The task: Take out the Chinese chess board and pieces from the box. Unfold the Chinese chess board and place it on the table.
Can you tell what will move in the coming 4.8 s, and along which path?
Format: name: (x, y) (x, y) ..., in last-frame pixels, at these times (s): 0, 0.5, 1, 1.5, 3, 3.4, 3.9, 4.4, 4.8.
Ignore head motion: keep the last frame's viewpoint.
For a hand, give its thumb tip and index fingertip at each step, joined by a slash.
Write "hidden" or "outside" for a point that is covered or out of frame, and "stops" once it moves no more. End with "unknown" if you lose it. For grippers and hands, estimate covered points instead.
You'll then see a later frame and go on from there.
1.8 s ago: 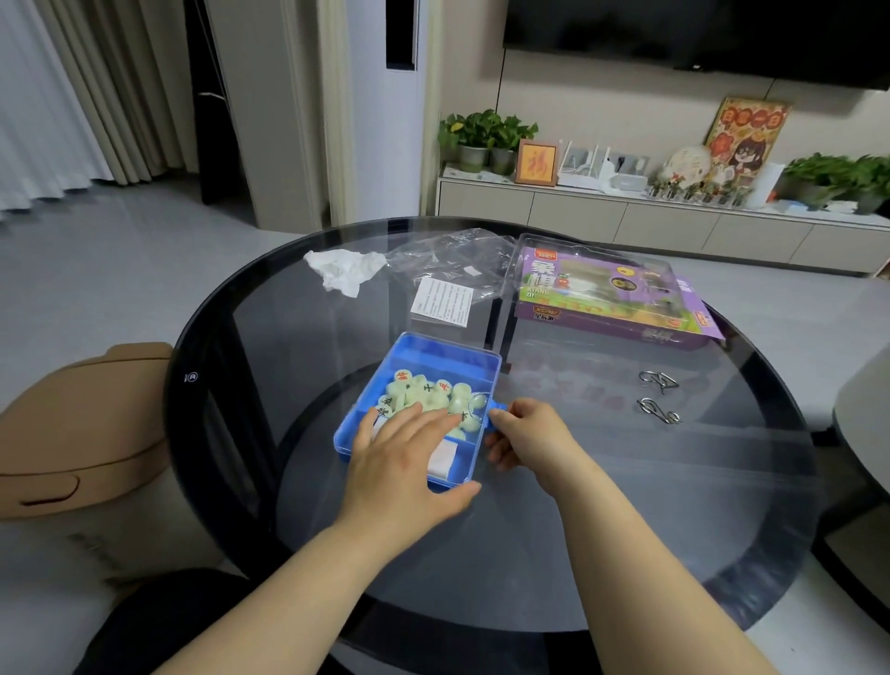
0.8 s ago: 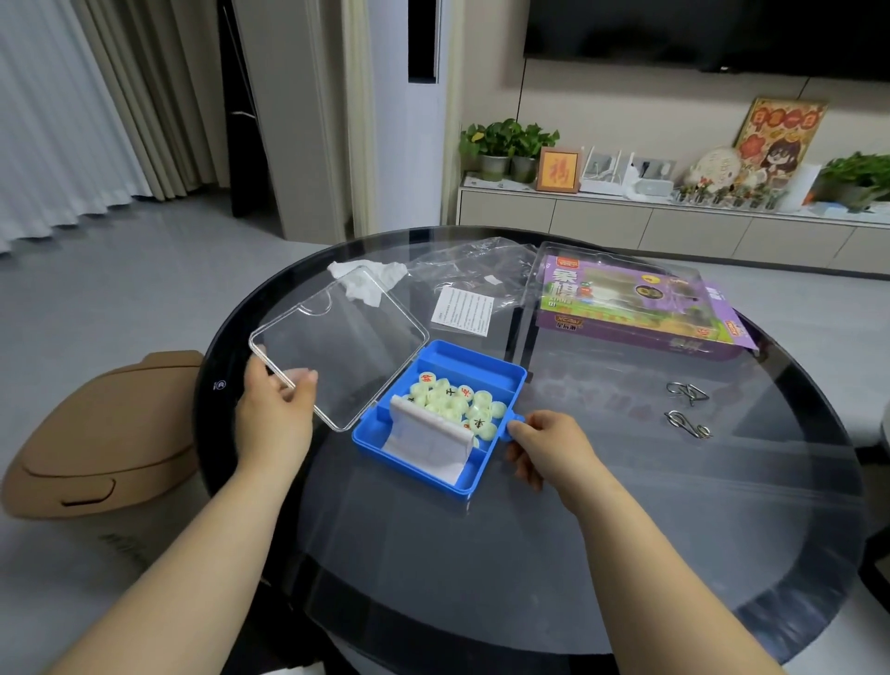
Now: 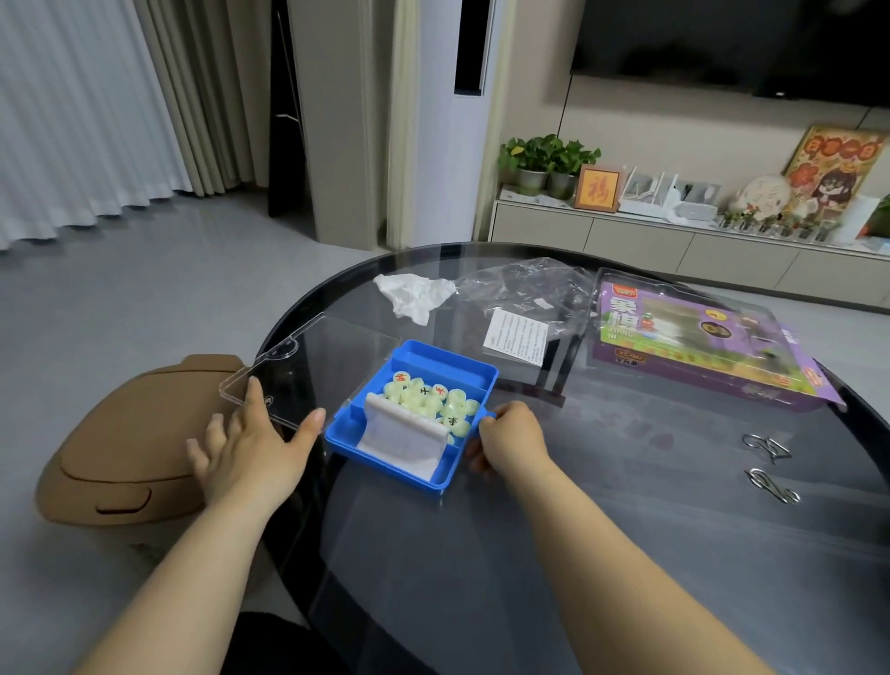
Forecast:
blue plastic box with clear hinged lid: (413, 413) (386, 354) (384, 349) (400, 355) stops
white chess board sheet with red grid: (405, 434) (405, 434) (378, 367) (506, 378) (566, 479) (571, 483) (552, 482) (559, 525) (574, 530)
left hand: (314, 403)/(246, 372) (300, 348)/(253, 331) (354, 379)/(337, 342) (346, 394)/(345, 369) (644, 600)/(593, 535) (561, 510)/(566, 501) (417, 378)/(413, 391) (445, 415)/(435, 396) (485, 382)/(496, 376)
right hand: (489, 421)/(482, 423) (451, 359)/(453, 358) (398, 360)/(400, 345) (541, 381)/(535, 344) (597, 481)/(615, 505) (603, 480)/(629, 514) (612, 535)/(619, 539) (629, 489)/(623, 455) (540, 408)/(523, 419)

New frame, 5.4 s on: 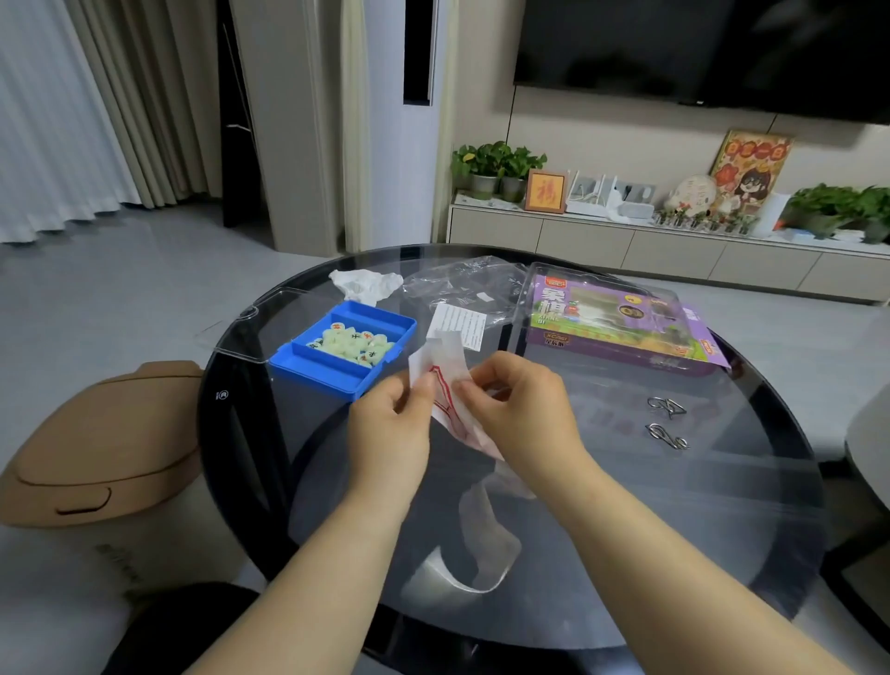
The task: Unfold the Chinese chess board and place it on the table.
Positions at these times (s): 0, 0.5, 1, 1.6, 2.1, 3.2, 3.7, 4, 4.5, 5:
blue plastic box with clear hinged lid: (345, 348) (345, 348) (345, 348) (345, 348) (345, 348) (345, 348) (345, 348) (345, 348) (344, 328) (356, 304)
white chess board sheet with red grid: (480, 452) (474, 471) (485, 467) (526, 461) (511, 515) (515, 460) (509, 449) (496, 438) (484, 435) (460, 426)
left hand: (429, 367)/(438, 403) (371, 334)/(394, 349) (380, 338)/(396, 362) (353, 335)/(363, 348) (394, 365)/(377, 331) (475, 482)/(460, 425) (439, 463)/(416, 406) (451, 472)/(419, 405) (356, 362)/(348, 334) (355, 337)/(357, 324)
right hand: (453, 374)/(466, 392) (524, 359)/(521, 363) (520, 341)/(538, 354) (631, 314)/(631, 348) (621, 378)/(619, 396) (540, 484)/(536, 426) (477, 424)/(479, 379) (465, 395)/(477, 367) (509, 384)/(519, 358) (482, 379)/(491, 350)

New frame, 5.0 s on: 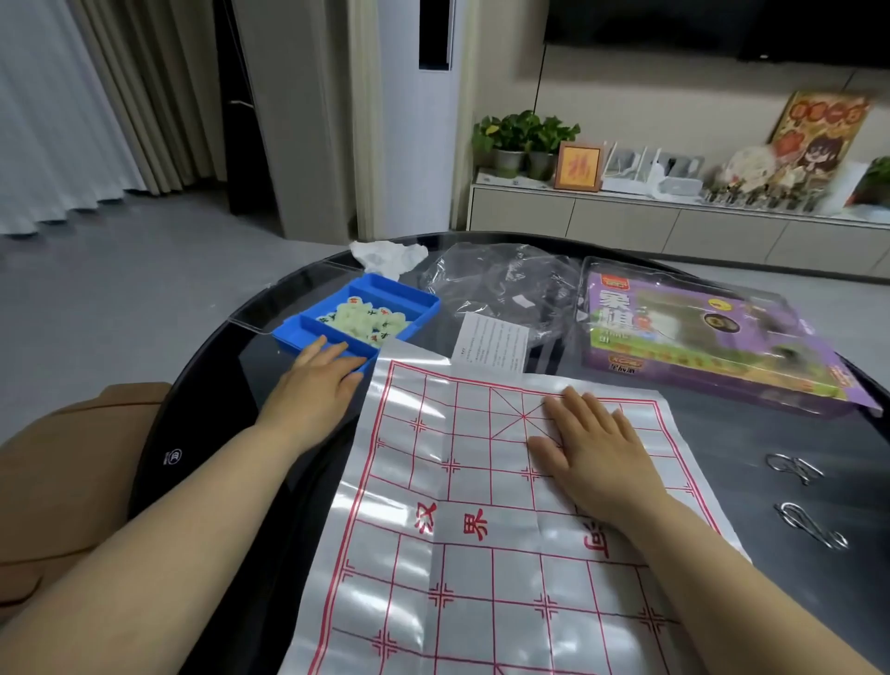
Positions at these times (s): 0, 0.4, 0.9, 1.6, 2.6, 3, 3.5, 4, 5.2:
blue plastic box with clear hinged lid: (359, 320) (344, 335) (344, 340) (344, 340) (344, 340) (344, 340) (344, 340) (344, 340) (347, 332)
white chess board sheet with red grid: (512, 530) (529, 562) (546, 564) (555, 595) (512, 553) (532, 518) stops
left hand: (358, 364)/(361, 344) (322, 374)/(331, 344) (518, 482)/(503, 418) (547, 646)/(499, 523) (480, 628)/(467, 488) (486, 648)/(442, 459) (490, 534)/(460, 440) (455, 397)/(431, 358) (261, 317)/(231, 330)
right hand: (531, 428)/(540, 382) (543, 445)/(552, 399) (527, 464)/(526, 414) (538, 523)/(550, 457) (509, 460)/(526, 413) (609, 424)/(633, 390) (490, 483)/(503, 421) (513, 509)/(510, 418) (529, 493)/(514, 405)

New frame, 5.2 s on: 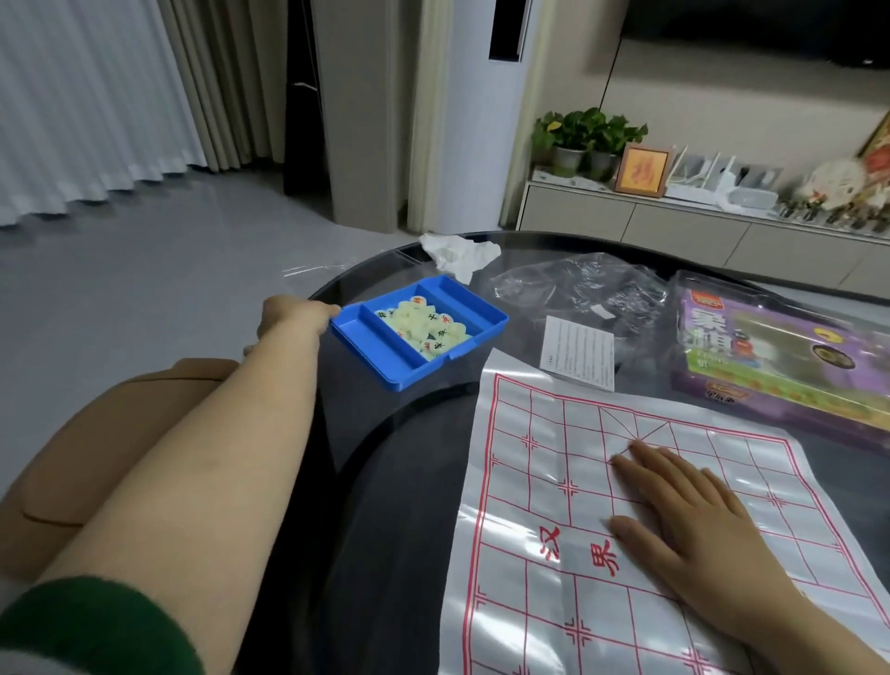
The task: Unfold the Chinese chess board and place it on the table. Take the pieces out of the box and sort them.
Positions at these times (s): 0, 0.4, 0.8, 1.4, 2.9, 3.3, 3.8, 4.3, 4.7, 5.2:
blue plastic box with clear hinged lid: (417, 328) (361, 390) (338, 415) (291, 412) (304, 402) (303, 406) (301, 413) (309, 408) (307, 402) (313, 397)
handful of pale round chess pieces: hidden hidden hidden (317, 406) (375, 472) (370, 465) stops
handful of pale round chess pieces: hidden hidden hidden hidden hidden hidden (295, 390) (300, 383) (349, 356) (383, 480)
left hand: (340, 307)/(308, 317) (264, 393)/(253, 396) (209, 426)/(194, 414) (143, 429)/(115, 417) (182, 410)/(141, 396) (172, 414)/(145, 394) (172, 411)/(136, 395) (181, 409)/(147, 394) stops
right hand: (665, 541)/(615, 431) (641, 545)/(603, 441) (410, 417)/(381, 379) (314, 423)/(286, 372) (364, 472)/(363, 435) (277, 399)/(247, 363) (295, 406)/(278, 377) (304, 395)/(299, 380) (334, 361)/(326, 361) (359, 497)/(353, 497)

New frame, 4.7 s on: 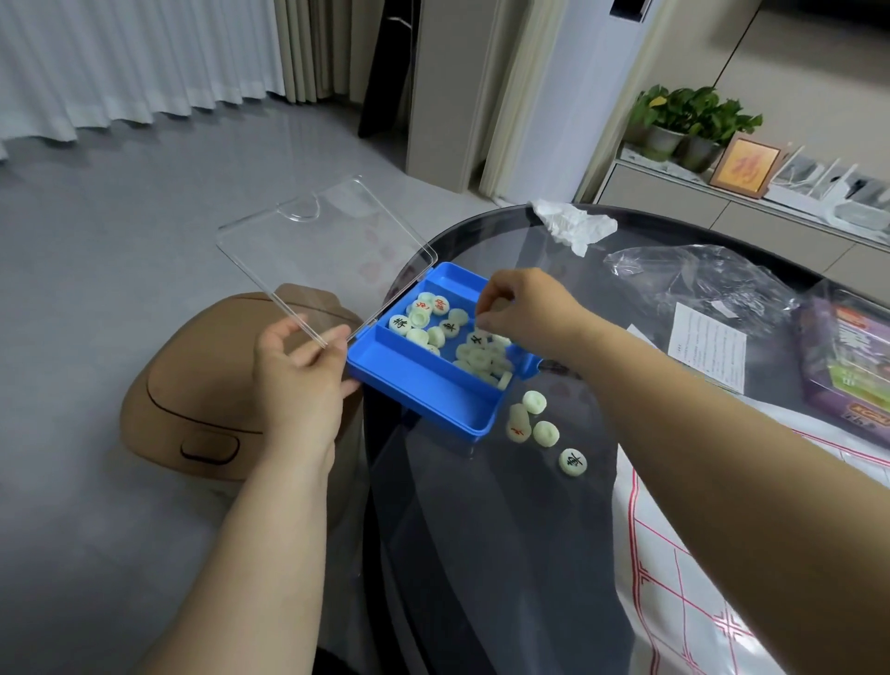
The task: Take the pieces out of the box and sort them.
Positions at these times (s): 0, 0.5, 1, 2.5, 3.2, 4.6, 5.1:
handful of pale round chess pieces: (501, 309) (551, 438) (529, 450) stops
handful of pale round chess pieces: hidden hidden hidden (418, 316) (414, 308) (468, 299) (571, 388)
right hand: (477, 312)/(472, 310) (507, 449)/(519, 449) (506, 445)/(500, 405) (423, 341)/(381, 277) (400, 312)/(404, 291) (455, 300)/(444, 297) (547, 388)/(542, 382)

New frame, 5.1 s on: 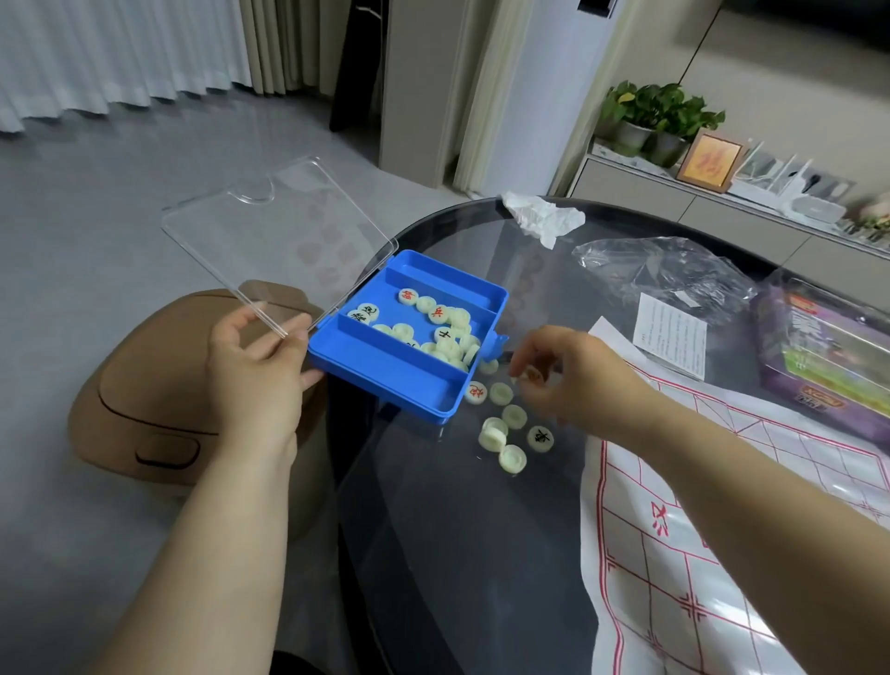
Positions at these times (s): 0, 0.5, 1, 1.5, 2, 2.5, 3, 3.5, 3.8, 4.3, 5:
handful of pale round chess pieces: (537, 379) (538, 403) (538, 376) stops
handful of pale round chess pieces: hidden hidden hidden hidden (410, 321) (402, 314) (412, 313) (429, 291) (511, 315) (535, 391) (525, 397)
right hand: (513, 380)/(507, 374) (526, 384)/(516, 366) (521, 340)/(513, 320) (416, 334)/(400, 290) (415, 339)/(366, 298) (398, 331)/(379, 306) (405, 319)/(398, 317) (424, 294)/(406, 295) (499, 323)/(484, 319) (534, 384)/(514, 363) (443, 352)/(412, 312)

